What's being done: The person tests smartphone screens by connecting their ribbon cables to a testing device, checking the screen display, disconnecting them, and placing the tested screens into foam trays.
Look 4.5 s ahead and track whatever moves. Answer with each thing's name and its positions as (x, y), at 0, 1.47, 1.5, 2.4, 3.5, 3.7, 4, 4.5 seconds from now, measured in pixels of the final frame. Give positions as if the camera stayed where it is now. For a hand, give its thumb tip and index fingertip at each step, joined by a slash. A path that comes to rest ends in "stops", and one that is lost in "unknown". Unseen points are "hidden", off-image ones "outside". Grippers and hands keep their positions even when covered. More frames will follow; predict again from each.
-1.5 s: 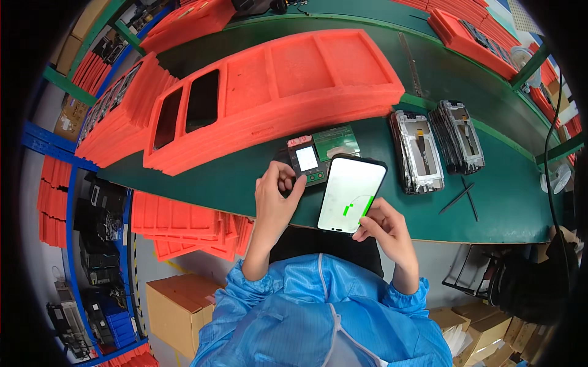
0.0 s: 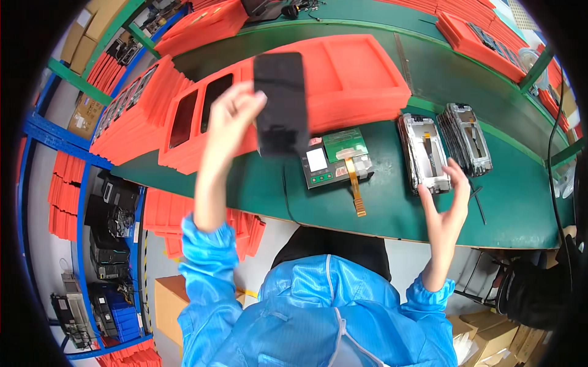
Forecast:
smartphone screen: (280, 104) (258, 88) stops
smartphone screen: (426, 152) (391, 221) (391, 222) (374, 228) stops
left hand: (264, 98)/(261, 89) (364, 214)/(365, 202) (365, 212)/(366, 200) (363, 211)/(361, 200) (363, 214)/(363, 200) (362, 212)/(361, 191) (315, 189)/(313, 175) (305, 189)/(304, 178)
right hand: (424, 187)/(444, 170) (394, 207)/(398, 198) (395, 207)/(398, 200) (372, 220)/(373, 223) (369, 221)/(371, 224) (369, 220)/(371, 223) (371, 220)/(373, 224) (373, 217)/(374, 216)

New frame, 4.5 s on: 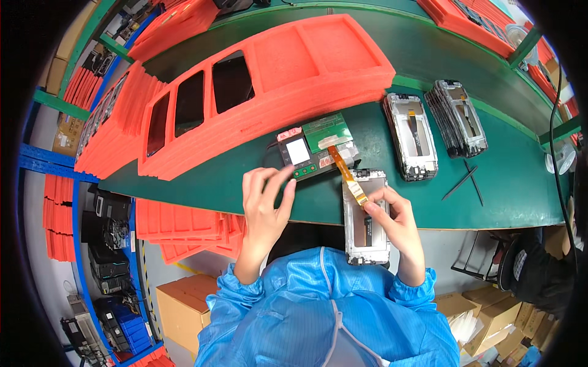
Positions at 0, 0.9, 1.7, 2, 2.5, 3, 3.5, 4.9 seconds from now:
smartphone screen: (367, 217) (354, 170) (354, 173) (354, 173) (354, 175) (356, 179) (358, 175) (330, 242)
left hand: (291, 182)/(290, 171) (331, 185)/(334, 178) (327, 187)/(334, 183) (327, 186)/(334, 184) (325, 188)/(334, 186) (326, 190)/(335, 189) (295, 170)/(287, 167) (334, 202)/(332, 198)
right hand: (366, 206)/(367, 206) (373, 190)/(366, 176) (355, 216)/(361, 179) (354, 217)/(362, 179) (351, 222)/(364, 172) (374, 202)/(374, 184) (367, 212)/(365, 199) (361, 238)/(354, 221)

